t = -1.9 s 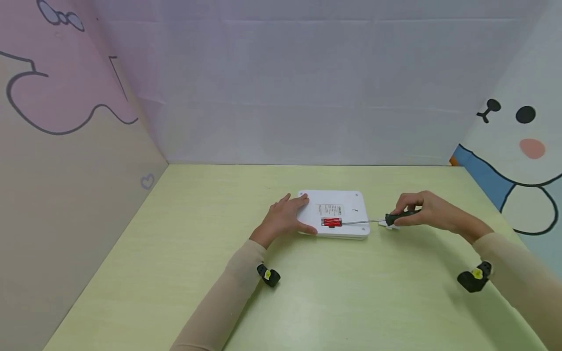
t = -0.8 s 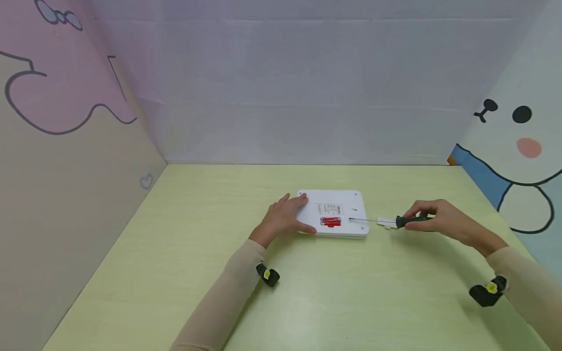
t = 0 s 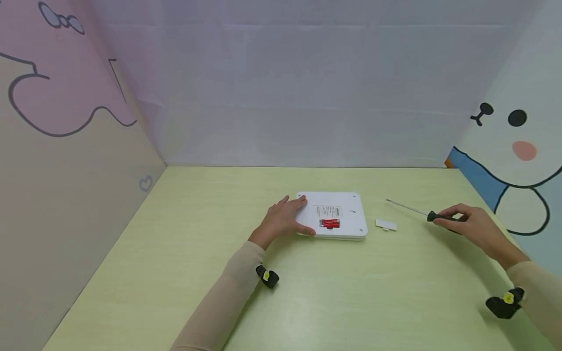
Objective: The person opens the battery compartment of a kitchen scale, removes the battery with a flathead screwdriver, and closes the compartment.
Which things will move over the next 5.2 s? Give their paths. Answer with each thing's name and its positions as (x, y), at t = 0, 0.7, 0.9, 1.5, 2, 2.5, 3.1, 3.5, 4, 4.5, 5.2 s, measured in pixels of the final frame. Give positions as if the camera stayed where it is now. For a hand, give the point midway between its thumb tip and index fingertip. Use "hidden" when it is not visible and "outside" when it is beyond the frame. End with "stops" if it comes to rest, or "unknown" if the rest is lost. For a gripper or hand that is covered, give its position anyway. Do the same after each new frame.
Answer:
red battery: (330, 221) (330, 221) (330, 221) (330, 221) (330, 221) (330, 221) (331, 222) (331, 221) (336, 217) (354, 216) (406, 223)
right hand: (433, 219) (435, 223) (434, 224) (423, 212) (353, 216) (339, 221) (339, 222) (339, 223) (344, 218) (361, 217) (414, 225)

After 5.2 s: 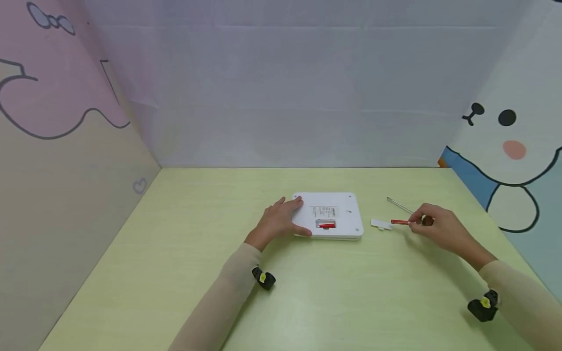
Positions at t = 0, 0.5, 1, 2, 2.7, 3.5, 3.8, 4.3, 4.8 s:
red battery: (400, 222) (413, 228) stops
red battery: (327, 226) (327, 226) (327, 226) (327, 226) (327, 226) (327, 226) (329, 223) (347, 221) (383, 220)
right hand: (409, 224) (420, 230) (422, 234) (408, 225) (337, 223) (332, 226) (334, 225) (353, 223) (389, 222)

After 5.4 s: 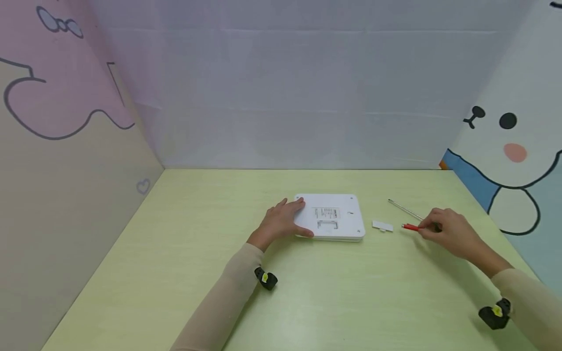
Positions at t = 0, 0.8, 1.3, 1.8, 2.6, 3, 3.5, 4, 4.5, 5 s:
white battery compartment cover: (383, 226) (383, 226) (383, 226) (383, 226) (380, 225) (380, 225) (379, 223) (363, 209) (336, 213) (324, 221)
right hand: (417, 231) (421, 238) (422, 237) (414, 233) (382, 233) (383, 232) (384, 227) (369, 214) (342, 219) (330, 229)

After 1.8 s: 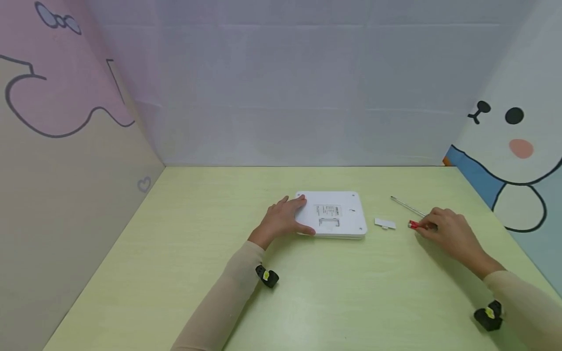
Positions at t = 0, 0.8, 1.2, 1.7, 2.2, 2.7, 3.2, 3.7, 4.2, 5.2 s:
white battery compartment cover: (385, 224) (382, 223) (382, 223) (382, 220) (366, 206) (337, 211) (326, 219) (325, 221) (327, 221) (329, 224)
right hand: (417, 231) (385, 230) (386, 230) (386, 225) (371, 211) (344, 217) (331, 226) (332, 227) (331, 227) (334, 209)

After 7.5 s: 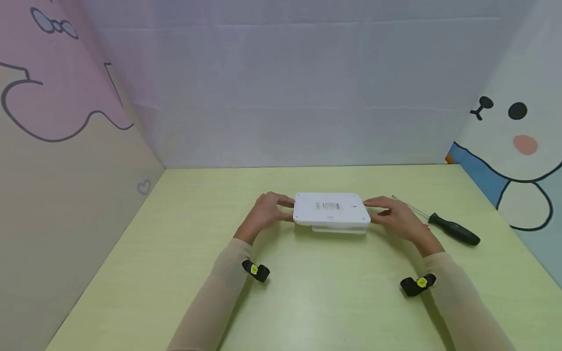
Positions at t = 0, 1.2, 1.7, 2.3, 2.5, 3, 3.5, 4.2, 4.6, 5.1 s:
white kitchen scale: (332, 212) (333, 202) (332, 201) (333, 200) (333, 200) (331, 199) (330, 200) (331, 202) (332, 208) (331, 214)
left hand: (296, 211) (296, 202) (296, 197) (296, 196) (296, 195) (296, 195) (294, 200) (296, 206) (297, 212) (297, 219)

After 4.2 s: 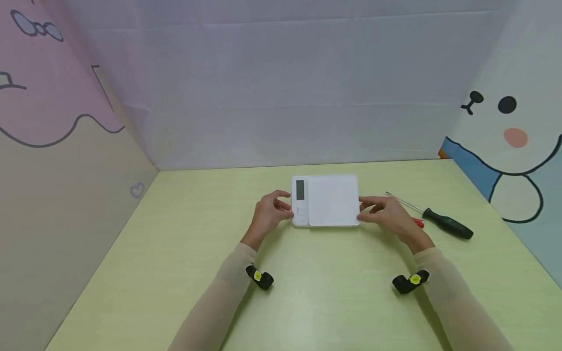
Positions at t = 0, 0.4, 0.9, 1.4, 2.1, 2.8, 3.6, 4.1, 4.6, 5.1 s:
white kitchen scale: (326, 201) (327, 207) (326, 212) (327, 215) (326, 214) (328, 218) (325, 220) stops
left hand: (291, 205) (292, 212) (292, 219) (292, 221) (293, 193) (297, 200) (290, 212) (291, 219) (294, 222) (294, 225)
right hand: (357, 209) (357, 214) (356, 217) (355, 218) (359, 240) (352, 245) (350, 238) (348, 235) (348, 224) (345, 222)

